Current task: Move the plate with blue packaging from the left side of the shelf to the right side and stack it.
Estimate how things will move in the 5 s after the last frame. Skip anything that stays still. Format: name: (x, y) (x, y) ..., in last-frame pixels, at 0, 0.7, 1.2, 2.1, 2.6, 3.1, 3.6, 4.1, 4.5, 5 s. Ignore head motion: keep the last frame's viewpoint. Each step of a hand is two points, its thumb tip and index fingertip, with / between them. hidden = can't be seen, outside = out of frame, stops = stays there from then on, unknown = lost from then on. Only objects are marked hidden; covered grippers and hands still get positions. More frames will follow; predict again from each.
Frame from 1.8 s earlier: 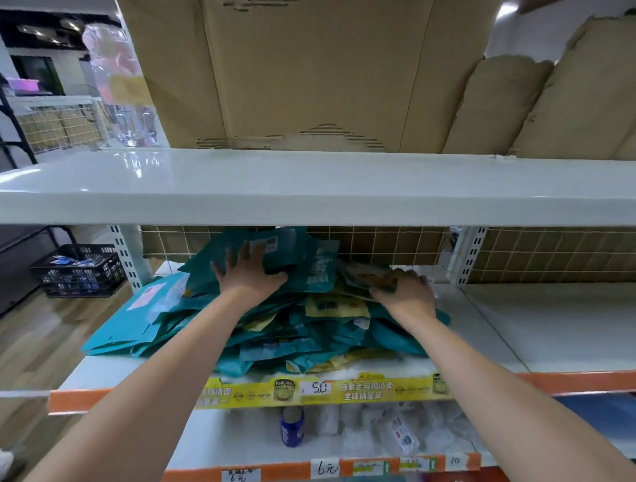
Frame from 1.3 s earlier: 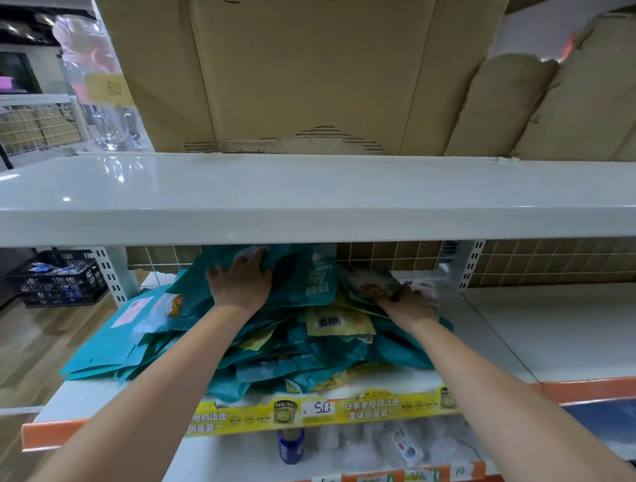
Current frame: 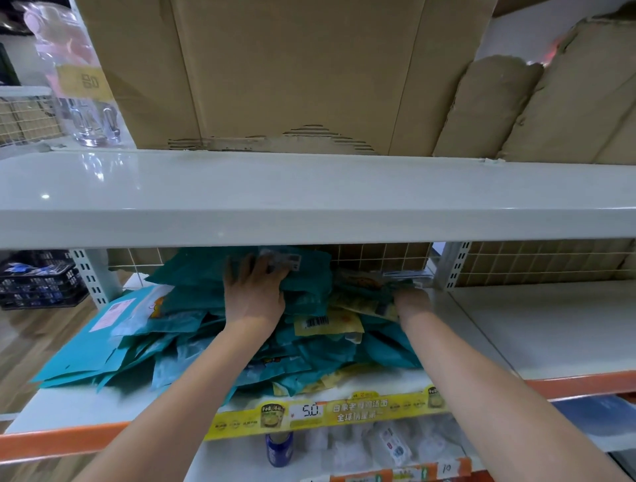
teal packet with grey-rimmed round plate: (366, 293) (407, 314) (467, 317) outside outside outside outside outside outside outside
teal packet with grey-rimmed round plate: hidden (337, 272) (403, 253) (480, 329) (527, 328) (559, 326) (615, 340) (627, 337) outside outside
left hand: (273, 292)/(287, 265) (309, 290)/(319, 273) (401, 272)/(397, 260) (516, 309)/(499, 312) (553, 300)/(538, 308) (599, 297)/(586, 302) outside outside outside outside
right hand: (399, 295)/(396, 295) (444, 309)/(440, 318) (495, 321)/(504, 324) outside outside outside outside outside outside outside

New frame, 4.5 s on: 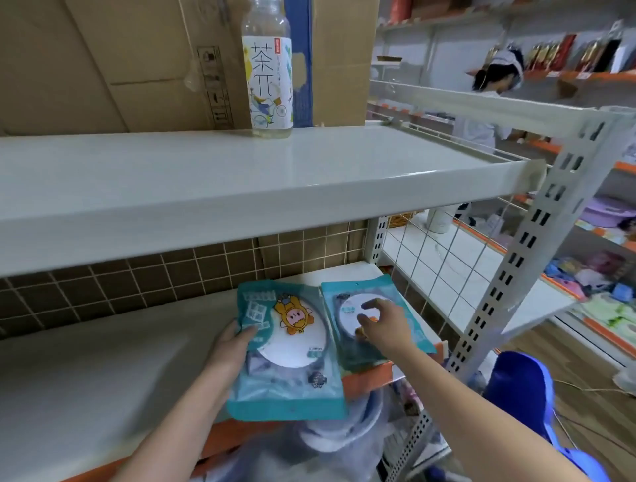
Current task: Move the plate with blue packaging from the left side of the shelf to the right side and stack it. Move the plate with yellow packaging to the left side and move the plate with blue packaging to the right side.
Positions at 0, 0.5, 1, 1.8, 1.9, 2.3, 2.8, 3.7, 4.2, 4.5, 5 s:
teal packet with grey-rimmed round plate: (288, 348) (306, 360) (368, 316) (358, 307) stops
left hand: (256, 326)/(262, 321) (287, 319)/(284, 318) (252, 334)/(247, 341) (176, 386)/(180, 394) (144, 405)/(148, 414) (4, 476)/(14, 477) outside unknown
right hand: (359, 314)/(362, 304) (326, 310)/(330, 307) (403, 318)/(407, 319) (308, 329)/(305, 332) (280, 350)/(278, 355) (172, 410)/(177, 404) outside outside outside outside outside

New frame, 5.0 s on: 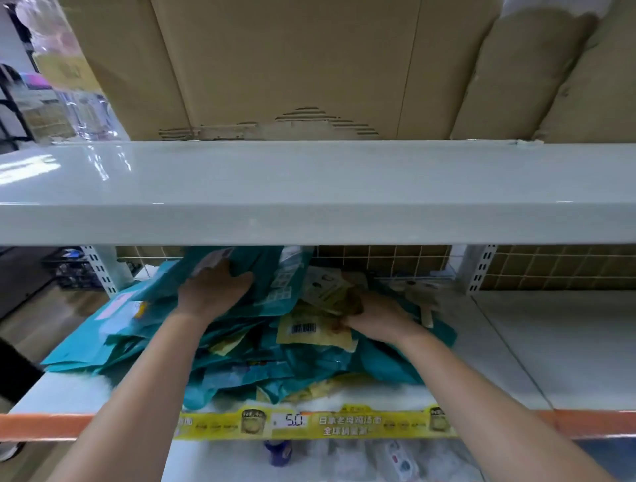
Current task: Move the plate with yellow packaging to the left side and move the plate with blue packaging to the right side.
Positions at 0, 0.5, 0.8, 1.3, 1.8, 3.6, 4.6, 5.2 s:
yellow packet with round hand mirror: (333, 291) (343, 277) (381, 278) (476, 299) (556, 332) (614, 350) stops
teal packet with orange-rimmed round plate: hidden hidden (267, 255) (355, 248) (476, 291) outside outside outside
left hand: (253, 273)/(242, 251) (221, 272)/(225, 249) (248, 263)/(248, 247) (356, 254)/(355, 245) (479, 278)/(456, 258) outside outside outside
right hand: (325, 320)/(328, 296) (374, 294)/(363, 279) (402, 295)/(408, 281) (515, 313)/(508, 319) (597, 346)/(588, 349) outside outside outside

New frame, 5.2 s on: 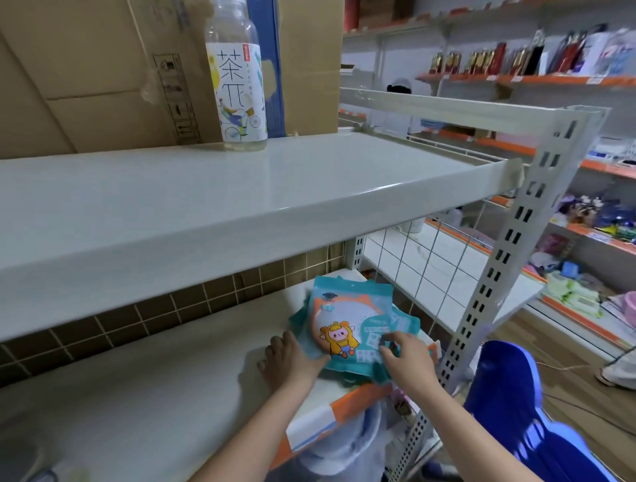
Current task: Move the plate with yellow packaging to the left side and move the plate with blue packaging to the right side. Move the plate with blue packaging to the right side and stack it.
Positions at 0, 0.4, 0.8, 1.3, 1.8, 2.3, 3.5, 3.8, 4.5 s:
left hand: (328, 352)/(291, 337) (239, 353)/(235, 368) outside unknown
right hand: (381, 343)/(379, 335) (319, 346)/(314, 340) (177, 391)/(169, 394) outside outside outside outside outside outside

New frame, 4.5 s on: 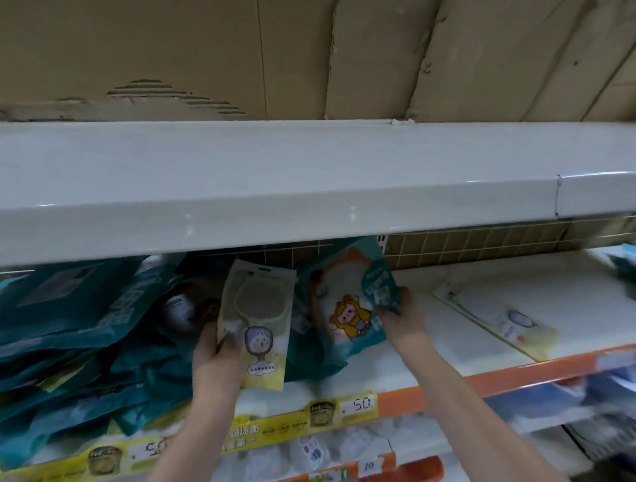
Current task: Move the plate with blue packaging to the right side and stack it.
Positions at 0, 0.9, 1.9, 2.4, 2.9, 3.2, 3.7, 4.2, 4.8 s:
yellow packet with round hand mirror: (256, 323) (471, 343) (478, 319) (472, 311) (473, 315) (481, 315) stops
teal packet with orange-rimmed round plate: (350, 300) (581, 330) (619, 292) outside outside outside stops
left hand: (231, 333)/(238, 318) (468, 352)/(469, 340) (492, 312)/(467, 293) (516, 316)/(498, 314) (534, 337)/(516, 335) (536, 323)/(519, 317) (528, 327)/(529, 326) (418, 423)/(434, 424) (260, 415)/(264, 410)
right hand: (380, 313)/(384, 299) (628, 350)/(632, 343) outside outside outside outside (584, 292)/(582, 294) (493, 355)/(498, 360) (369, 338)/(373, 344)

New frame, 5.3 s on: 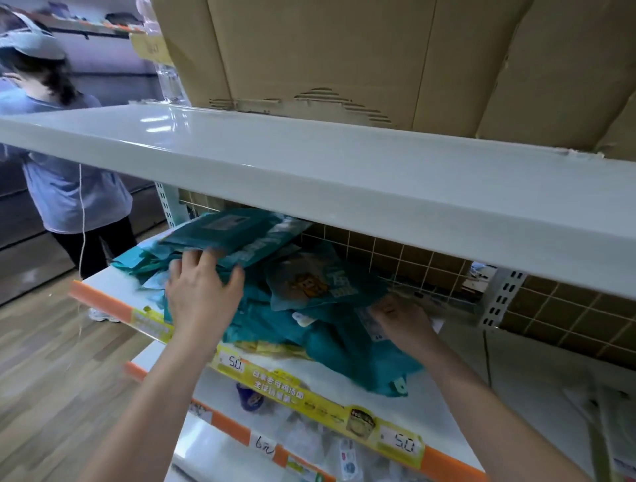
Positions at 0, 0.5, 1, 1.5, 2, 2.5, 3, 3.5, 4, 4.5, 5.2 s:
teal packet with orange-rimmed round plate: (313, 280) (308, 284) (303, 290) (309, 292) (316, 275) (392, 302) (496, 389) outside outside outside outside
teal packet with grey-rimmed round plate: (221, 229) (216, 225) (220, 229) (226, 226) (230, 219) (314, 251) (371, 321) (461, 419) (544, 433) outside outside
left hand: (235, 264)/(217, 253) (248, 247)/(228, 231) (224, 248)/(233, 223) (232, 247)/(228, 225) (218, 228)/(224, 208) (275, 265)/(299, 243) (353, 293)/(356, 302) (439, 384)/(436, 379) (533, 386)/(506, 376) (629, 375)/(596, 375) outside
right hand: (370, 306)/(375, 313) (308, 286)/(349, 287) (335, 302)/(360, 294) (331, 295)/(351, 302) (340, 287)/(344, 283) (433, 337)/(440, 320) (543, 434)/(560, 421) outside outside outside outside

